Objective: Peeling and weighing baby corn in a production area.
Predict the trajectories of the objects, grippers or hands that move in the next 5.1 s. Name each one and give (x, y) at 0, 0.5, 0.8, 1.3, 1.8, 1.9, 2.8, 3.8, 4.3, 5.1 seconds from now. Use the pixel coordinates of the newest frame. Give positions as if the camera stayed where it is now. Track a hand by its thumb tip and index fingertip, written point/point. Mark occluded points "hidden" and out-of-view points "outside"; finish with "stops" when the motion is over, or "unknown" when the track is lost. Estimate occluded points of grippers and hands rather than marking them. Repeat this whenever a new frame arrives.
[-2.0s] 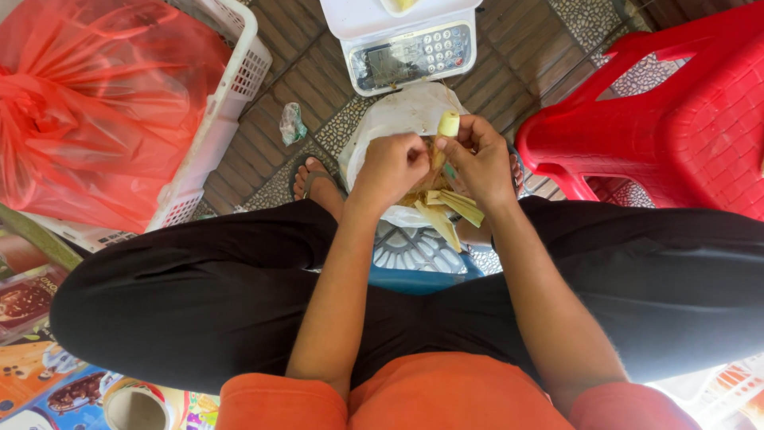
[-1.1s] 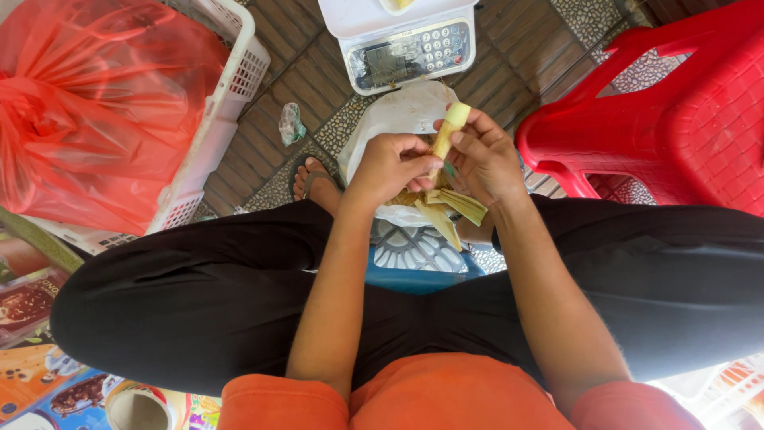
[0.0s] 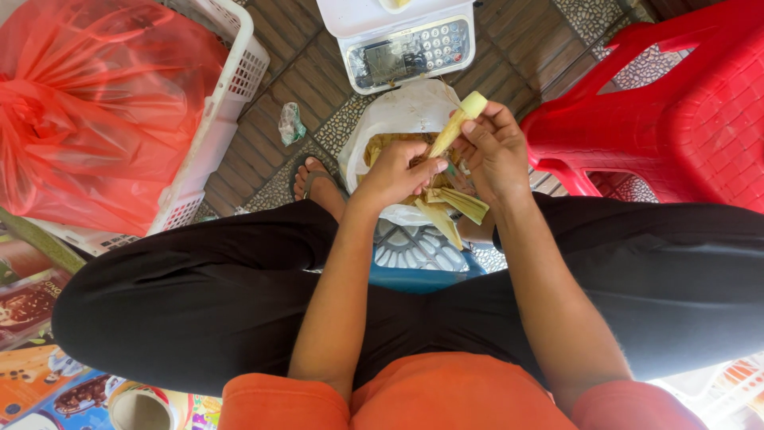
pale yellow baby corn: (454, 127) (478, 112) (458, 123) (447, 126) (434, 140) (427, 143) (440, 143) (362, 104) (396, 119) (398, 127)
utility knife with green-tipped handle: (454, 172) (454, 172) (454, 172) (454, 172) (454, 172) (454, 172) (454, 172) (454, 172) (432, 157) hidden
left hand: (446, 164)/(436, 172) (428, 178)/(414, 164) (424, 143)/(417, 135) (448, 147)/(428, 129) (411, 119)/(410, 118) (403, 112)/(403, 114) (420, 145)/(421, 137) (354, 94)/(359, 74) (383, 119)/(403, 101) (403, 138)/(402, 109)
right hand: (469, 124)/(473, 106) (500, 109)/(497, 96) (474, 120)/(470, 101) (449, 136)/(451, 111) (436, 151)/(442, 129) (429, 159)/(436, 135) (430, 153)/(451, 138) (446, 174)/(450, 157) (450, 178)/(458, 149) (463, 174)/(460, 120)

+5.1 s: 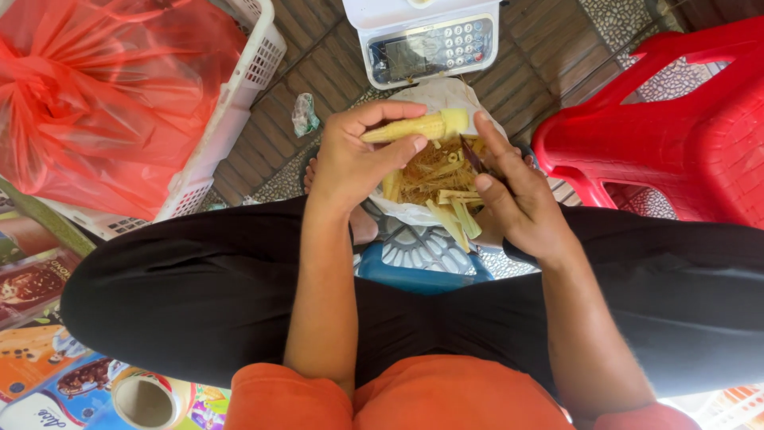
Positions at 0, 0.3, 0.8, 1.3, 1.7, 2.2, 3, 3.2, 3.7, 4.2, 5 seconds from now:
pale yellow baby corn: (418, 128) (412, 136) (410, 139) (414, 118) (412, 126) (439, 145) (441, 152) (444, 155) (451, 175) (443, 152) (449, 147)
utility knife with green-tipped handle: (487, 182) (487, 182) (500, 184) (522, 195) (481, 204) (478, 190) (483, 181) (484, 180) (492, 198) (497, 224) (490, 211)
left hand: (423, 140)/(423, 109) (417, 146)/(419, 117) (412, 154)/(416, 123) (396, 123)/(401, 108) (395, 124)/(428, 109) (433, 150)/(454, 133) (446, 166)/(458, 138) (446, 167)/(458, 141) (443, 178)/(465, 167) (436, 154)/(463, 152) (459, 173)/(469, 124)
right hand: (482, 179)/(482, 123) (473, 183)/(470, 132) (491, 172)/(482, 129) (531, 165)/(508, 117) (468, 180)/(457, 149) (474, 191)/(469, 128) (466, 184)/(463, 137) (472, 178)/(466, 136) (476, 180)/(468, 150) (478, 171)/(456, 147) (480, 208)/(474, 146)

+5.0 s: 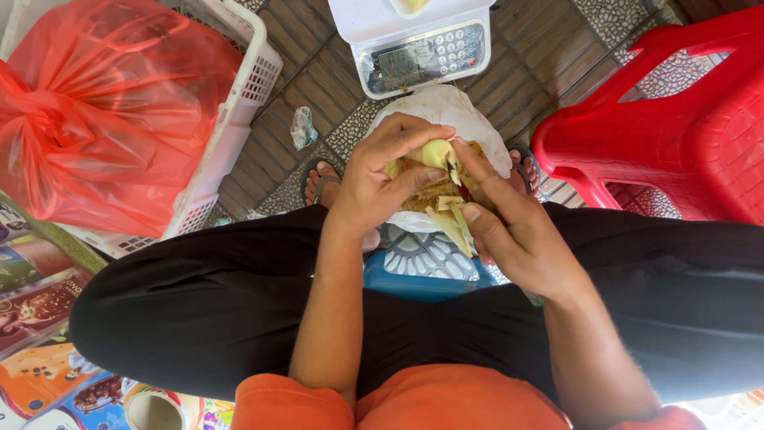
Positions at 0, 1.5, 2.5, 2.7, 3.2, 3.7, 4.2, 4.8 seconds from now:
pale yellow baby corn: (432, 153) (438, 151) (432, 156) (431, 146) (437, 158) (441, 159) (442, 167) (435, 175)
utility knife with green-tipped handle: (477, 215) (477, 205) (493, 226) (509, 244) (473, 216) (477, 215) (477, 215) (490, 244)
left hand: (444, 178)/(450, 130) (445, 172)/(455, 125) (442, 180)/(451, 129) (436, 158)/(449, 125) (423, 155)/(443, 150) (433, 156)/(452, 149) (436, 160)/(437, 171) (419, 172)/(444, 178)
right hand: (467, 212)/(458, 150) (467, 198)/(464, 145) (478, 200)/(463, 151) (493, 183)/(474, 142) (458, 205)/(453, 146) (458, 191)/(460, 148) (459, 187)/(465, 161) (453, 179)/(457, 169)

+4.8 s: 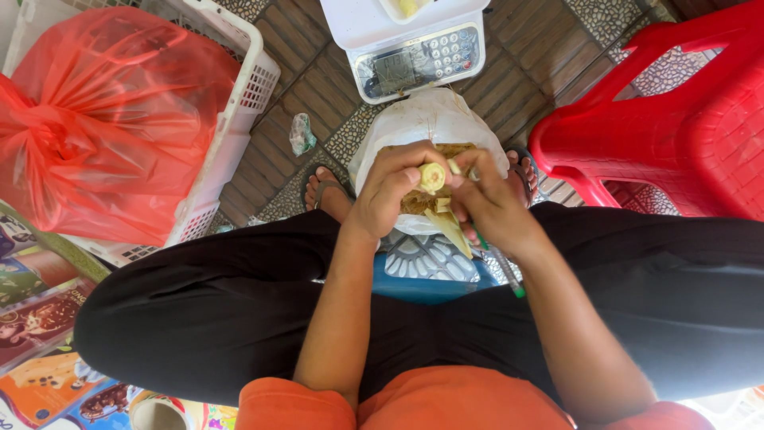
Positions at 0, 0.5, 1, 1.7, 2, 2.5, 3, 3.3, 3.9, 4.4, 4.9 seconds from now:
pale yellow baby corn: (431, 178) (430, 153) (416, 147) (417, 150) (418, 151) (422, 149) (405, 133) (414, 131) (444, 150) (437, 149) (485, 124)
utility knife with green-tipped handle: (487, 245) (484, 208) (462, 205) (468, 209) (472, 214) (480, 227) (461, 228) (454, 229) (464, 201) stops
left hand: (415, 175)/(440, 180) (424, 160)/(434, 142) (416, 164)/(417, 134) (420, 167)/(420, 140) (420, 167)/(419, 140) (429, 164)/(424, 138) (391, 123)/(406, 104) (408, 135)/(412, 104) (448, 169)/(440, 134) (430, 141)/(439, 124) (445, 157)/(443, 146)
right hand: (449, 181)/(453, 171) (483, 154)/(455, 137) (450, 193)/(446, 136) (454, 187)/(448, 137) (460, 193)/(446, 142) (464, 183)/(452, 137) (430, 166)/(442, 139) (431, 171)/(431, 150) (467, 145)/(474, 127) (469, 145)/(464, 128) (500, 126)/(498, 103)

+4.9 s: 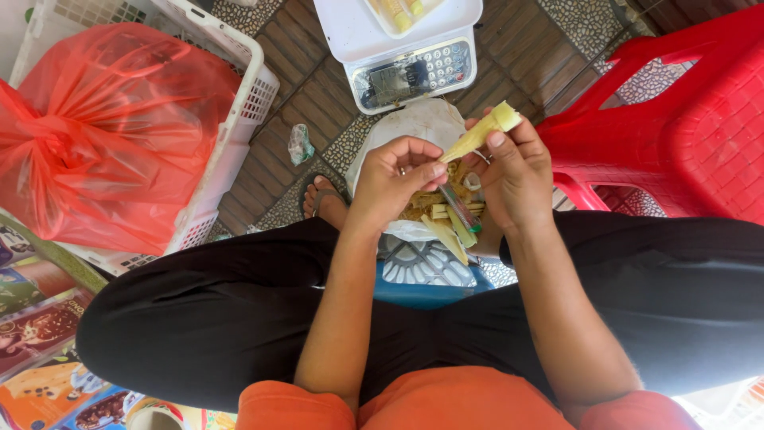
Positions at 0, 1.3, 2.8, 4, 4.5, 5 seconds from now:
pale yellow baby corn: (479, 134) (466, 172) (441, 167) (441, 169) (447, 168) (456, 179)
left hand: (441, 165)/(439, 155) (454, 181)/(446, 174) (442, 165)/(421, 156) (432, 160)/(420, 143) (420, 150)/(410, 137) (416, 148)/(407, 133)
right hand: (494, 135)/(491, 114) (464, 187)/(474, 150) (449, 182)/(439, 148) (452, 180)/(447, 134) (460, 174)/(450, 132) (472, 177)/(455, 133)

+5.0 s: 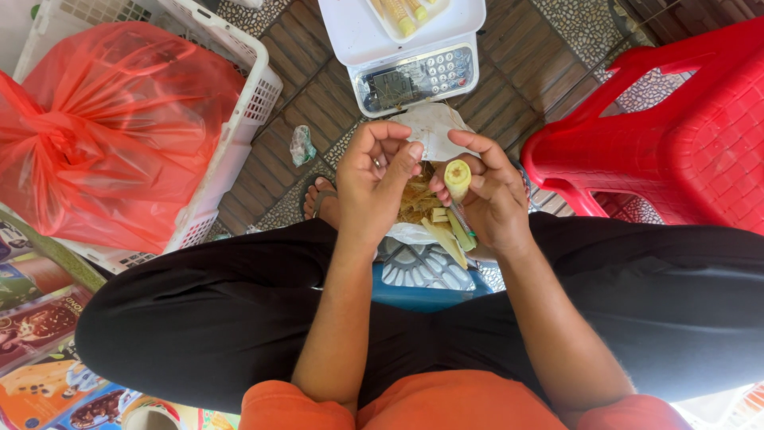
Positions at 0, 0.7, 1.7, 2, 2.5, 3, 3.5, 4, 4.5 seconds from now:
pale yellow baby corn: (457, 180) (453, 174) (436, 161) (454, 165) (462, 178) (592, 415) (462, 189) (434, 166) (432, 175)
left hand: (418, 148)/(409, 134) (443, 181)/(435, 154) (437, 179)/(436, 140) (454, 180)/(456, 141) (458, 190)/(466, 151) (511, 427)/(516, 393) (451, 205)/(438, 148) (396, 166)/(393, 128) (413, 177)/(405, 156)
right hand: (473, 178)/(457, 135) (445, 190)/(468, 140) (437, 182)/(452, 155) (448, 179)/(465, 152) (452, 181)/(472, 157) (575, 421)/(599, 405) (476, 219)/(480, 183) (492, 197)/(492, 183) (493, 185)/(496, 163)

